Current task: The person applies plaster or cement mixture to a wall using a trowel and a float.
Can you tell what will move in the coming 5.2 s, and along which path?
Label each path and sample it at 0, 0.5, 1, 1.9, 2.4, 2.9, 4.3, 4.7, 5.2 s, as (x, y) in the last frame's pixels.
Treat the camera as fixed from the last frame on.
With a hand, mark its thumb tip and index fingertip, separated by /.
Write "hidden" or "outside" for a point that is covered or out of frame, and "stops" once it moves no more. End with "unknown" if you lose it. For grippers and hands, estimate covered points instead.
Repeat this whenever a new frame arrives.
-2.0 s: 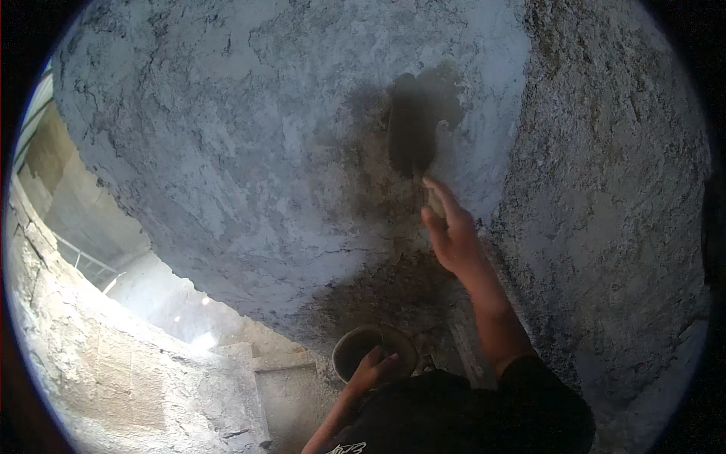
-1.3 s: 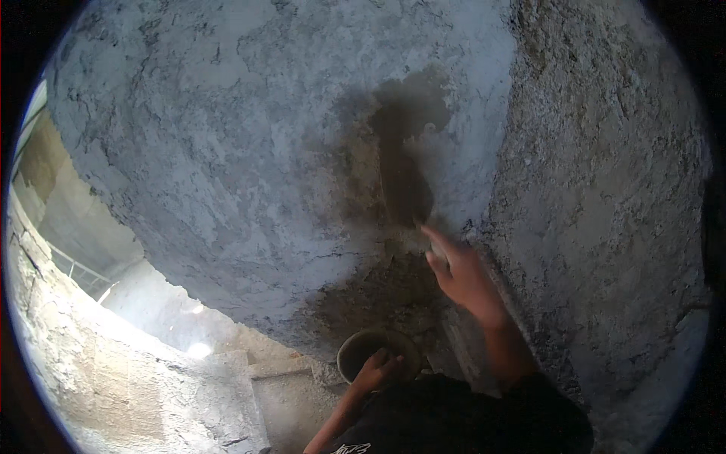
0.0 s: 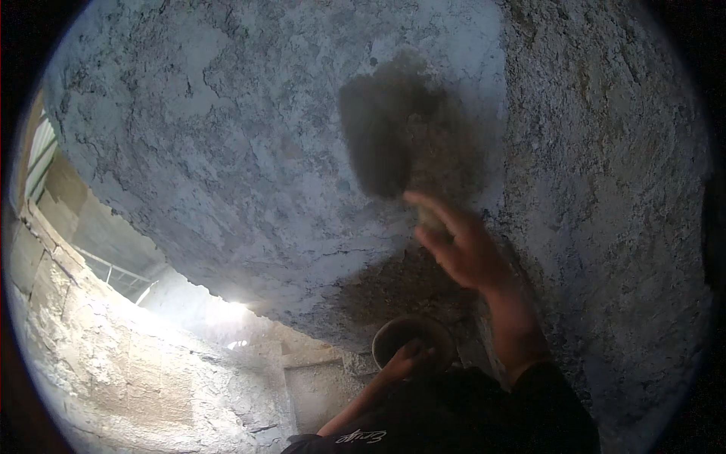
pointed metal trowel with wooden handle: (382, 163) (373, 191) (371, 202) (379, 193) (389, 194) (413, 187) (413, 159) (426, 139) (469, 164)
small round mortar bucket: (413, 346) (411, 348) (405, 349) (408, 350) (410, 350) (412, 349) (405, 347) (404, 346) (390, 357)
left hand: (429, 351)/(425, 352) (430, 351)/(426, 350) (427, 351)/(424, 349) (427, 353)/(425, 350) (429, 351)/(427, 349) (431, 353)/(428, 351) (428, 354)/(427, 353) (431, 355)/(427, 355) (417, 361)/(418, 357)
right hand: (422, 229)/(412, 199) (421, 246)/(410, 213) (418, 258)/(412, 225) (401, 255)/(399, 229) (411, 253)/(410, 225) (440, 248)/(436, 215) (426, 223)/(427, 198) (443, 213)/(446, 187) (466, 229)/(475, 204)

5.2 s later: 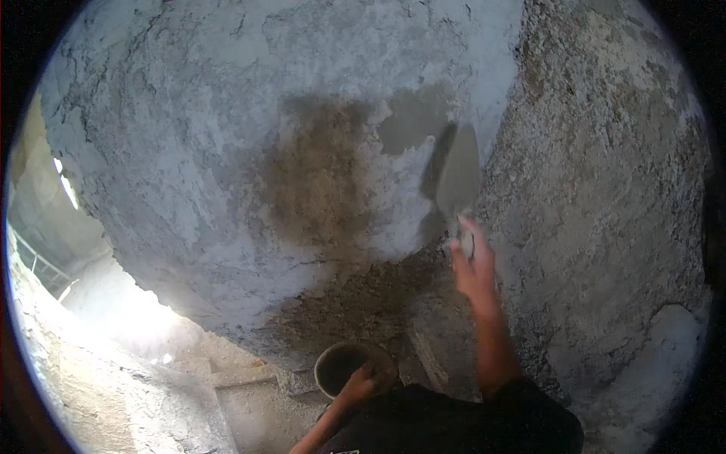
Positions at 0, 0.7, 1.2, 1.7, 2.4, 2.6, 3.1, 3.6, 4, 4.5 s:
pointed metal trowel with wooden handle: (459, 187) (422, 177) (433, 171) (420, 181) (395, 186) (351, 256) (355, 219) (401, 159) (394, 169) (357, 305)
small round mortar bucket: (355, 371) (353, 383) (345, 390) (343, 387) (351, 383) (346, 381) (353, 381) stops
left hand: (386, 372)/(382, 369) (380, 386)/(377, 381) (374, 400)/(373, 394) (369, 396)/(366, 387) (375, 392)/(371, 383) (374, 389)/(371, 381) (371, 391)/(374, 382) (376, 390)/(376, 382) (379, 390)/(376, 380) (373, 392)/(368, 384)
right hand: (453, 243)/(458, 222) (430, 232)/(437, 210) (428, 236)/(436, 212) (406, 241)/(414, 216) (385, 245)/(392, 226) (363, 305)/(365, 286) (354, 275)/(361, 254) (387, 220)/(397, 200) (395, 237)/(403, 212) (384, 348)/(385, 323)

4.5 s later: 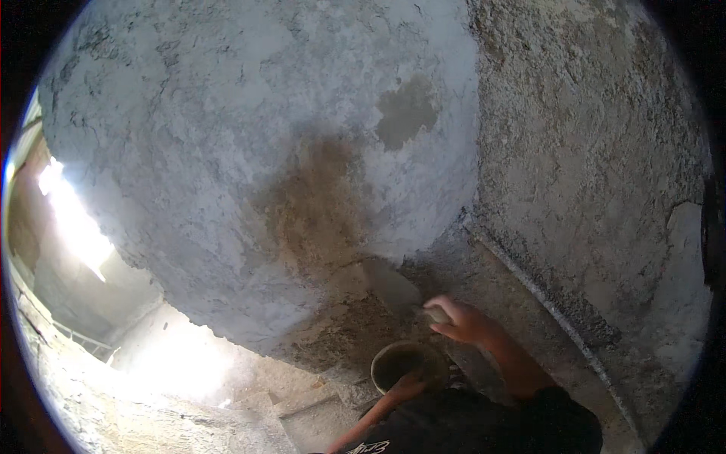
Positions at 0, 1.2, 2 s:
pointed metal trowel with wooden handle: (398, 295) (395, 163) (360, 221)
small round mortar bucket: (410, 370) (417, 358) (422, 358)
left hand: (433, 378)/(427, 372) (432, 358)/(424, 359) (440, 352)/(431, 353)
right hand: (432, 327)/(427, 305) (424, 219)/(414, 231) (420, 257)/(418, 270)

